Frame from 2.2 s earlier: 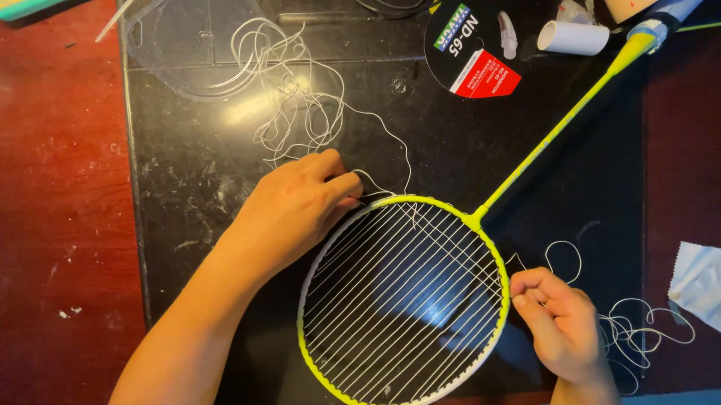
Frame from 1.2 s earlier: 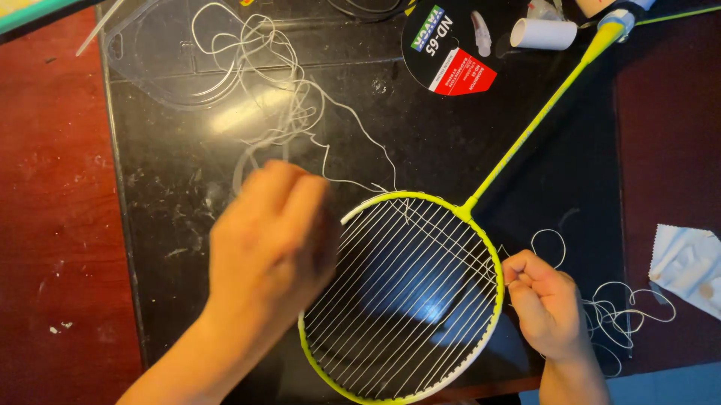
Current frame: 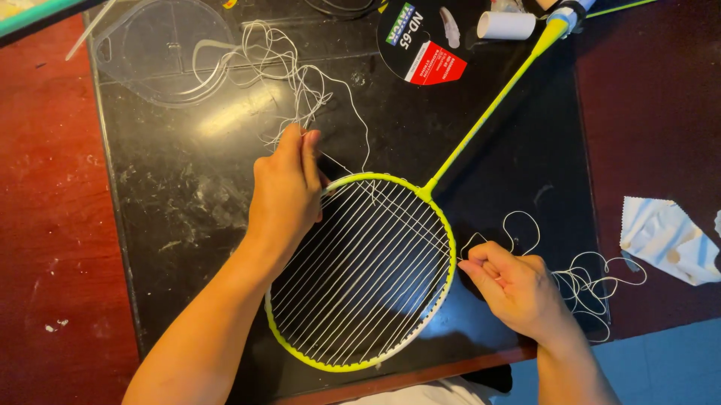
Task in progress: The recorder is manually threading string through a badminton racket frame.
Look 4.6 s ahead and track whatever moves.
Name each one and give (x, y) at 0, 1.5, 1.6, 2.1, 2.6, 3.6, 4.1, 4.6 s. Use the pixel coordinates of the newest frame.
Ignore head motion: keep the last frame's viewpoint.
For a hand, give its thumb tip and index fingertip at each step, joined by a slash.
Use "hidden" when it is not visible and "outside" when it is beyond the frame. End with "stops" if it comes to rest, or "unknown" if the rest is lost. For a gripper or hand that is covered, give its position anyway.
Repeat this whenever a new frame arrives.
white racket string: (293, 90) (382, 124) (378, 123) (363, 109) (364, 103) (380, 91) (358, 87) (330, 67)
left hand: (321, 134)/(318, 154) (342, 161)/(343, 141) (354, 168)/(350, 133) (343, 153)/(345, 155) (322, 134)/(316, 133) (381, 170)/(372, 167) (343, 119)/(343, 130) (325, 92)/(327, 100)

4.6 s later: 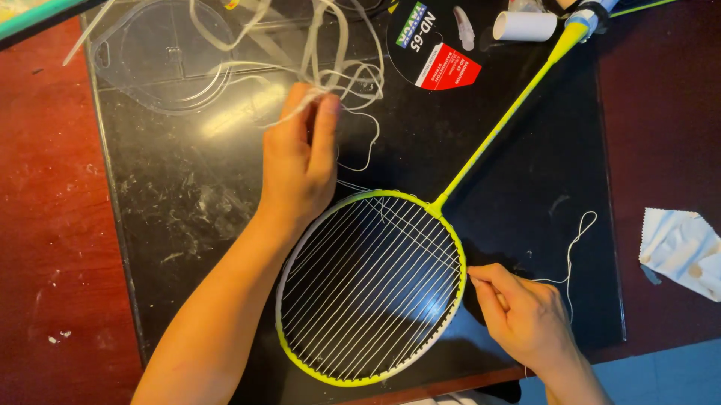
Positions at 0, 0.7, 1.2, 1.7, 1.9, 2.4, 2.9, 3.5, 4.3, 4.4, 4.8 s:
yellow and white badminton racket: (392, 261) (399, 263) (393, 256) (389, 259) (389, 251) (388, 240) (395, 247) (384, 248) (382, 254) (381, 254) (391, 261)
white racket string: (327, 73) (225, 74) (270, 183) (308, 149) (303, 134) (312, 128) (330, 129) (329, 121) (314, 107) (316, 102) (370, 138)
left hand: (321, 100)/(324, 108) (240, 69)/(243, 85) (212, 248)/(189, 205) (353, 219)/(349, 184) (344, 196)/(343, 178) (338, 187)/(339, 174) (354, 190)/(350, 166) (347, 156)/(338, 157) (317, 127)/(312, 143) (320, 131)/(317, 144) (339, 192)/(355, 162)
right hand: (478, 281)/(474, 271) (492, 279)/(480, 259) (495, 277)/(471, 252) (494, 283)/(466, 249) (496, 280)/(479, 249) (711, 323)/(710, 306) (637, 314)/(650, 284) (466, 265)/(467, 249) (482, 286)/(476, 276) (483, 287)/(477, 278) (484, 288)/(482, 280)

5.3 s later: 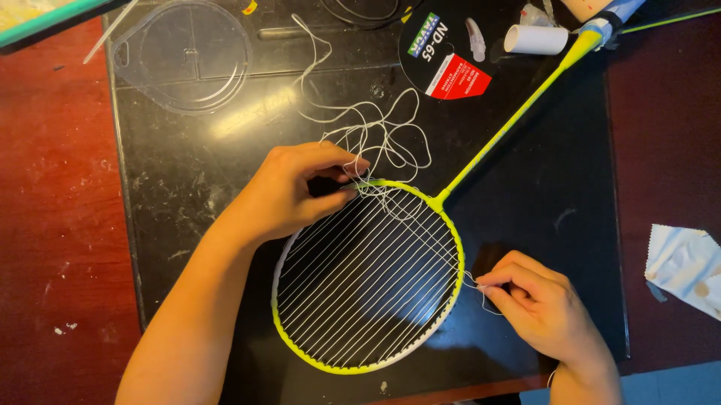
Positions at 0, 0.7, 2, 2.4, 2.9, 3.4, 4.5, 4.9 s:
white racket string: (372, 135) (358, 128) (378, 121) (393, 106) (444, 189) (412, 126) (362, 78) (359, 74)
left hand: (347, 191)/(365, 162) (306, 203)/(281, 167) (353, 209)/(342, 190) (368, 170)/(365, 163) (377, 208)/(380, 187) (359, 146)/(363, 154) (353, 133)/(343, 149) (346, 134)/(339, 147)
right hand: (488, 291)/(483, 281) (492, 292)/(485, 286) (490, 292)/(474, 275) (491, 293)/(474, 274) (493, 293)/(474, 275) (495, 294)/(471, 274) (406, 216)/(408, 190) (389, 172)/(394, 174)

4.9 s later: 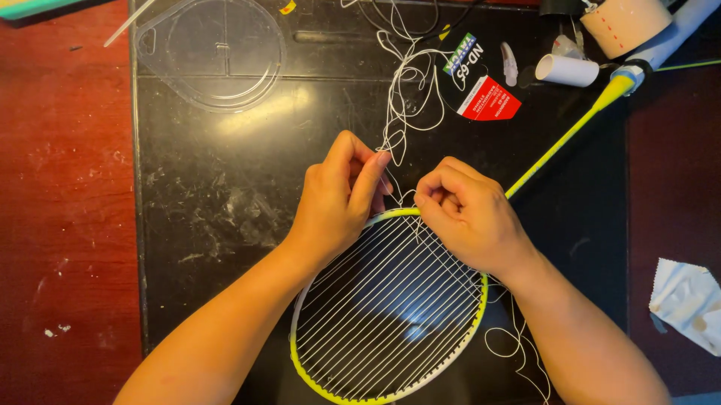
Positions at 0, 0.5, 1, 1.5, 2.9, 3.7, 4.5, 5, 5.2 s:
white racket string: (403, 99) (388, 102) (372, 101) (370, 103) (371, 88) (373, 74) (343, 70) (319, 57) (324, 51)
left hand: (384, 155)/(374, 167) (385, 158)/(374, 170) (383, 165)/(363, 162) (403, 212)/(397, 202) (367, 182)/(365, 173) (383, 185)/(387, 172) (374, 155)/(371, 127) (317, 105)/(304, 52) (318, 113)/(314, 84)
right hand: (419, 197)/(424, 199) (422, 199)/(425, 201) (415, 200)/(415, 196) (414, 200)/(415, 196) (422, 202)/(428, 199) (403, 208)/(397, 192) (395, 211)/(399, 197) (400, 211)/(395, 200) (398, 213)/(395, 205)

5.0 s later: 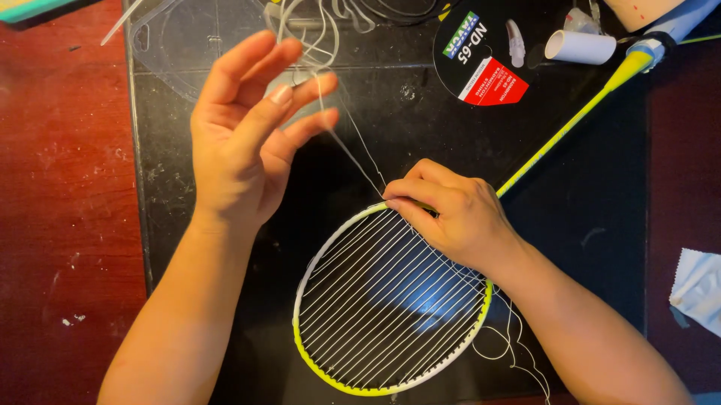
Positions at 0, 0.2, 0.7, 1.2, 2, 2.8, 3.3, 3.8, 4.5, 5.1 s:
yellow and white badminton racket: (416, 272) (413, 272) (413, 275) (414, 267) (409, 257) (413, 250) (407, 237) (409, 241) (407, 241) (425, 253)
white racket string: (313, 51) (318, 44) (251, 41) (286, 73) (323, 86) (335, 90) (336, 102) (339, 121) (355, 139) (401, 165)
left hand: (295, 101)/(280, 46) (298, 109)/(290, 78) (284, 104)/(268, 67) (358, 158)/(342, 149) (371, 199)/(363, 189) (372, 189)/(366, 178) (374, 175)/(369, 161) (376, 178)/(371, 167) (374, 172)/(357, 169) (392, 179)/(381, 156)
right hand: (394, 205)/(389, 194) (392, 207)/(390, 199) (397, 217)/(414, 201) (476, 272)/(480, 253) (540, 287)/(543, 283) (671, 376)/(660, 366) unknown

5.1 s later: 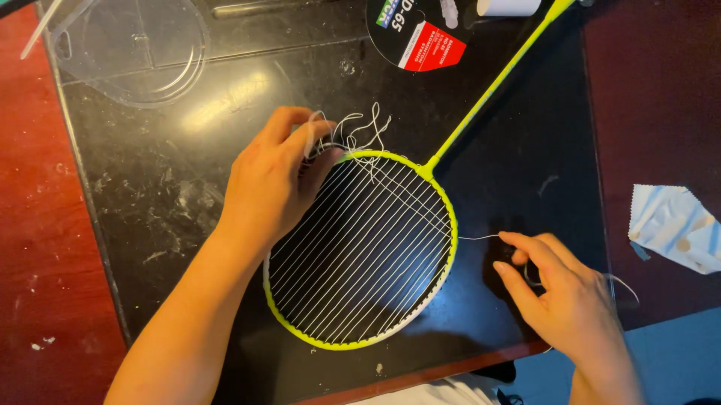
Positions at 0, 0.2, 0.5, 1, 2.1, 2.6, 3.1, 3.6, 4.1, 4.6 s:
yellow and white badminton racket: (383, 224) (376, 222) (380, 236) (389, 247) (395, 243) (399, 243) (399, 240) stops
white racket string: (349, 137) (350, 126) (352, 142) (304, 163) (274, 193) (288, 160) (348, 145) (309, 149) (258, 117) (339, 103)
left hand: (339, 153)/(324, 130) (334, 145)/(322, 142) (324, 133)/(311, 132) (201, 89)/(177, 108) (356, 249)/(343, 223) (340, 184)/(326, 182) (350, 166)/(334, 167) (234, 86)/(245, 108) (158, 71)/(138, 73) (370, 171)/(354, 147)
right hand: (499, 266)/(506, 237) (463, 255)/(469, 229) (466, 254)/(467, 246) (473, 257)/(472, 248) (474, 252)/(477, 246) (482, 246)/(484, 242) (482, 245)/(486, 241) (482, 247)/(484, 241) (482, 244)/(483, 240) (482, 241)/(483, 234)

